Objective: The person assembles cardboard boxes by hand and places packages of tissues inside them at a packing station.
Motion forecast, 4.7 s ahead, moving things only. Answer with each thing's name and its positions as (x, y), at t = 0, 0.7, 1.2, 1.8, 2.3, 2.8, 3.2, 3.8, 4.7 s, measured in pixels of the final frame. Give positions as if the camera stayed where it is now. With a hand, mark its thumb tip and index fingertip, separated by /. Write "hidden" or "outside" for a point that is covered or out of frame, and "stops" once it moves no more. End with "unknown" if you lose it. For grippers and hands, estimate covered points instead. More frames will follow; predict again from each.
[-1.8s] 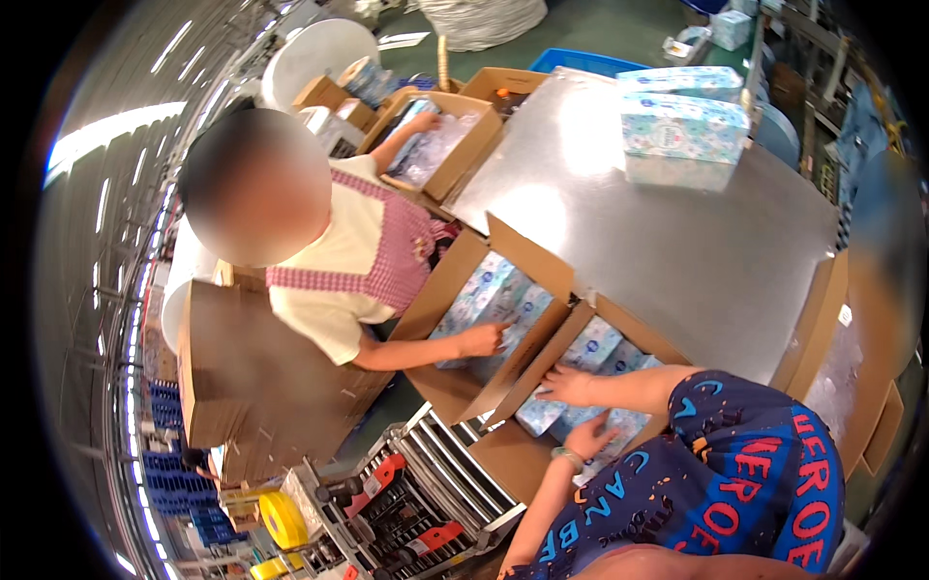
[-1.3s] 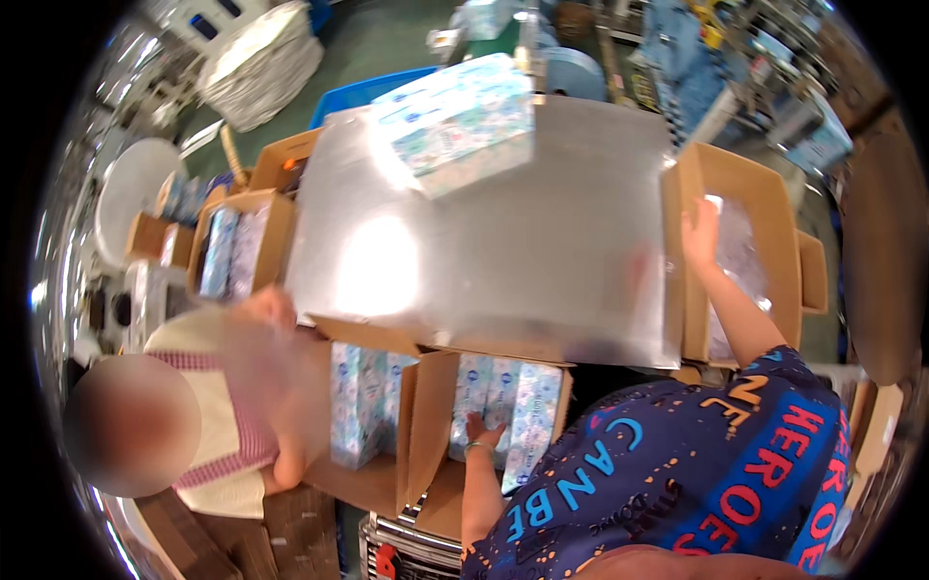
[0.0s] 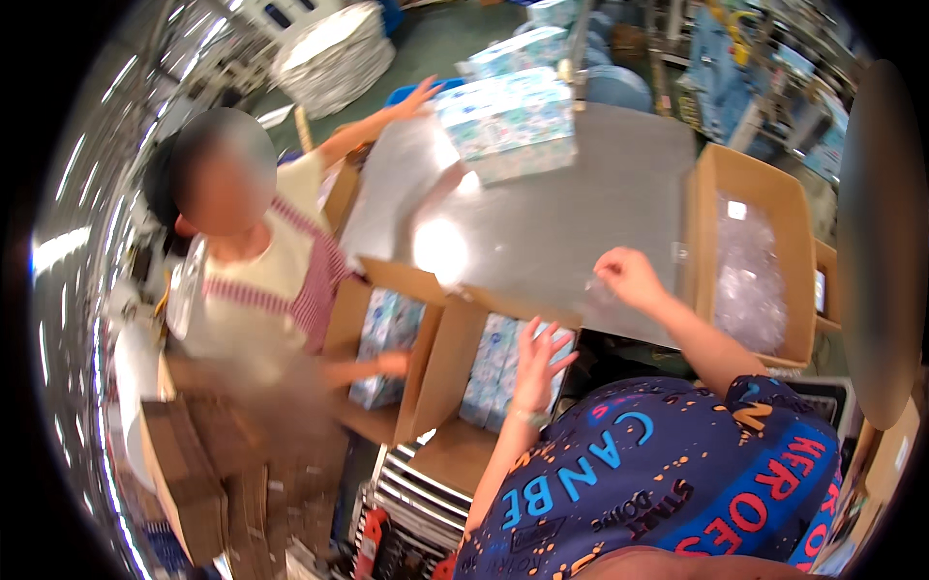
blue floral tissue pack: (515, 54) (515, 54) (515, 54) (491, 102) (494, 116) (517, 204) (537, 235) (480, 352) (505, 383)
blue floral tissue pack: (552, 12) (552, 12) (552, 12) (552, 12) (552, 12) (485, 81) (497, 122) (564, 207) (470, 359)
small clear plastic packet: (598, 286) (645, 256) hidden hidden hidden hidden hidden hidden hidden
left hand: (544, 337)/(540, 318) (491, 373)/(473, 358) (531, 410)/(514, 402) (523, 396)/(508, 388) (487, 335)/(486, 327) (527, 261)/(495, 224) (522, 271)/(526, 240) (493, 403)/(449, 393) (486, 407)/(452, 403)
right hand: (604, 272)/(598, 269) (646, 241)/(643, 238) (690, 244)/(686, 233) (529, 131)/(525, 98) (507, 145)/(493, 118) (522, 115)/(522, 74) (540, 158)/(524, 116) (566, 216)/(527, 174) (492, 371)/(455, 364)

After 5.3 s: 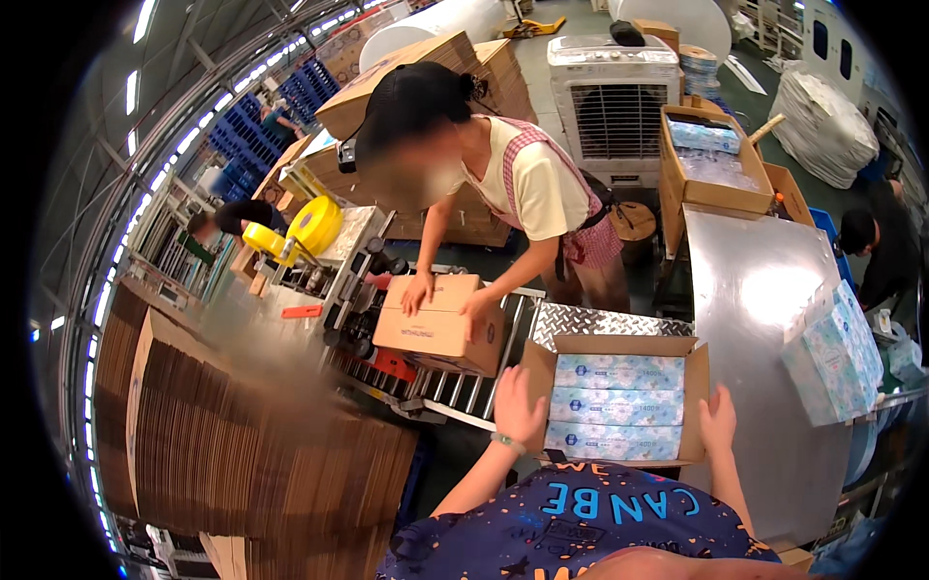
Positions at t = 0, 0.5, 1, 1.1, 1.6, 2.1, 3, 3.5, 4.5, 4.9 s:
brown cardboard box: (617, 402) (541, 389) (443, 354) (443, 355) (435, 362) (407, 320) (313, 311) (313, 311) hidden hidden
brown cardboard box: hidden hidden hidden hidden hidden hidden (130, 385) (129, 401) (364, 376) (512, 389)
left hand: (543, 393)/(527, 371) (472, 401)/(470, 392) (444, 409)/(462, 385) (457, 385)/(453, 339) (462, 386)/(445, 363) (452, 344)/(439, 320) (266, 349)/(261, 334) (155, 353)/(152, 343) (279, 307)/(270, 303) (408, 328)/(395, 329)
right hand: (706, 402)/(712, 390) (627, 419)/(630, 409) (486, 385)/(500, 363) (486, 382)/(494, 363) (508, 393)/(536, 357) (507, 335)/(527, 330) (501, 351)/(505, 352) (541, 390)/(542, 392) (533, 432)/(540, 361) (603, 437)/(615, 432)

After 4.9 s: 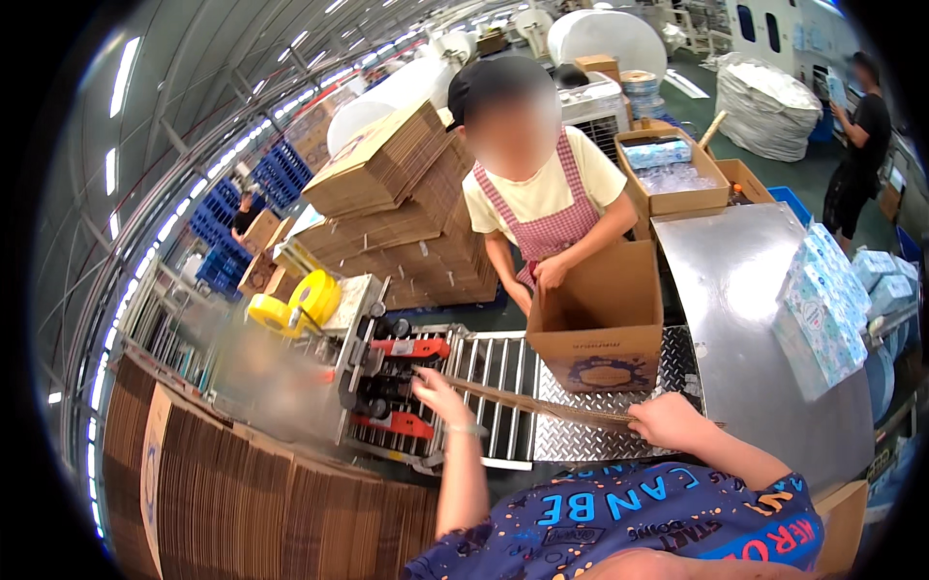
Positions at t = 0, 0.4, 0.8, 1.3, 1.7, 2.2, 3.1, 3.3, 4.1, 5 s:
brown cardboard box: (537, 405) (542, 408) (621, 406) (643, 408) (647, 407) (547, 426) (654, 409) (629, 402) stops
blue floral tissue pack: hidden hidden hidden hidden hidden (801, 265) (801, 265) (801, 265) (784, 347) (676, 385)
blue floral tissue pack: hidden hidden hidden hidden hidden (835, 282) (835, 282) (835, 282) (835, 282) (794, 372)
left hand: (427, 373)/(413, 379) (503, 410)/(452, 398) (531, 445)/(544, 384) (607, 450)/(606, 414) (626, 443)/(610, 426) (436, 418)/(451, 415) (553, 420)/(557, 414) (526, 433)/(520, 436) (745, 363)/(772, 338) (609, 428)/(616, 387)
right hand: (629, 431)/(640, 424) (627, 398)/(644, 392) (712, 363)/(715, 356) (639, 386)/(623, 359) (667, 411)/(658, 390) (624, 411)/(625, 414) (720, 402)/(725, 369) (710, 374)/(715, 369) (780, 403)/(779, 361) (763, 402)/(778, 352)

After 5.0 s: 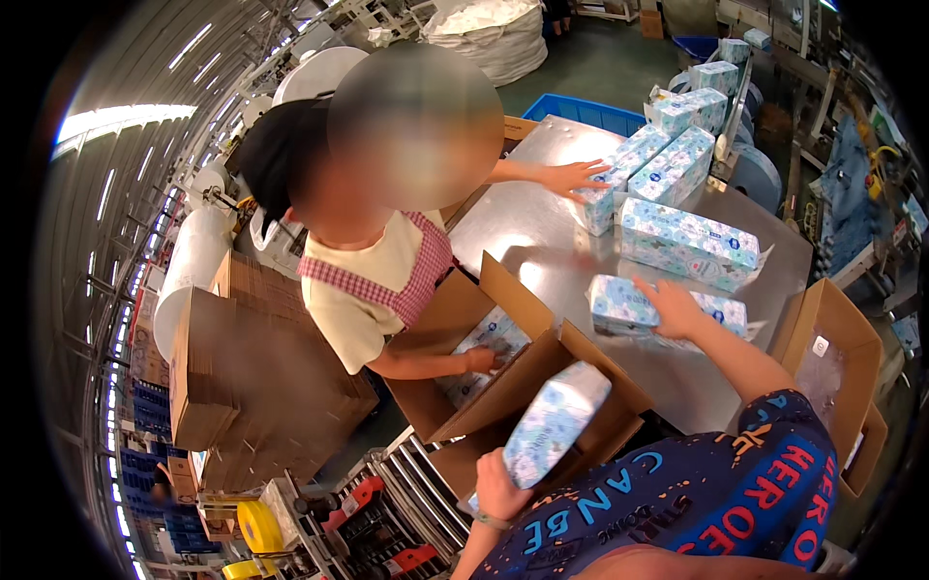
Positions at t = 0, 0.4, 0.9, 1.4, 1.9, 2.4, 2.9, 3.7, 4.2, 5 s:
blue floral tissue pack: (552, 428) (591, 437) (581, 457) (593, 434) (593, 427) hidden hidden hidden hidden hidden
blue floral tissue pack: (668, 310) (500, 399) (563, 423) (559, 412) (559, 412) (559, 412) hidden hidden hidden hidden
blue floral tissue pack: hidden hidden (635, 160) (635, 160) (648, 165) (635, 200) (635, 267) (563, 425) (606, 436) (598, 431)
blue floral tissue pack: hidden hidden (669, 187) (669, 187) (669, 187) (669, 187) (691, 202) (651, 283) (534, 428) (545, 405)
left hand: (535, 478)/(509, 447) (573, 470)/(563, 437) (579, 476)/(573, 458) (571, 455)/(559, 443) (579, 445)/(566, 433) (605, 377)/(605, 363) (648, 311)/(614, 267) (560, 467)/(533, 438) (605, 458)/(593, 429) (576, 416)/(554, 397)
right hand: (658, 331)/(637, 280) (596, 398)/(577, 348) (560, 441)/(522, 444) (573, 370)/(562, 370) (631, 175)/(630, 150) (633, 233)/(610, 208) (676, 233)/(682, 220) (672, 292)/(644, 248) (562, 420)/(525, 441) (737, 313)/(740, 290)

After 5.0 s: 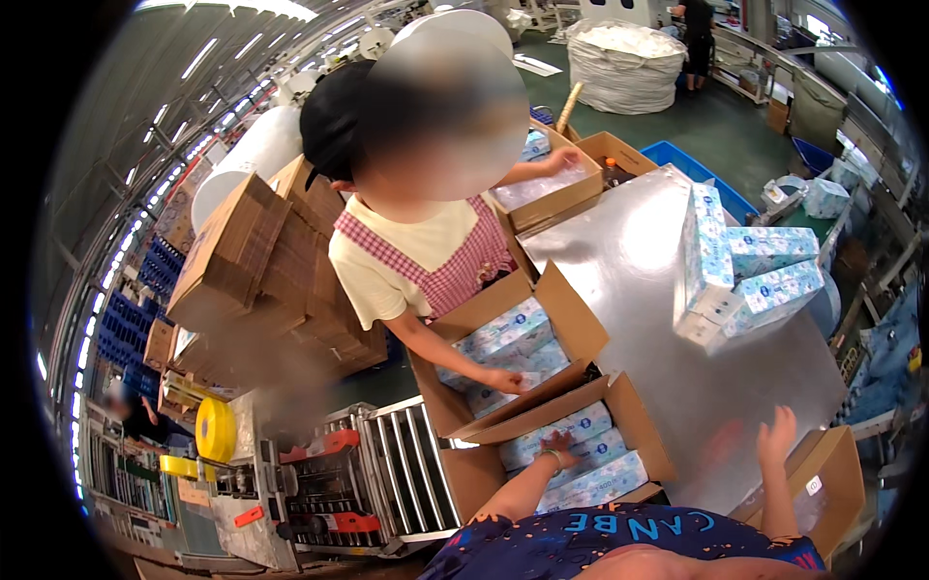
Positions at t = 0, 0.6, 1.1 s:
left hand: (580, 458)/(567, 430) (562, 474)/(561, 466) (547, 489)/(550, 482)
right hand: (767, 428)/(780, 408) (752, 492)/(764, 480) (771, 537)/(775, 539)

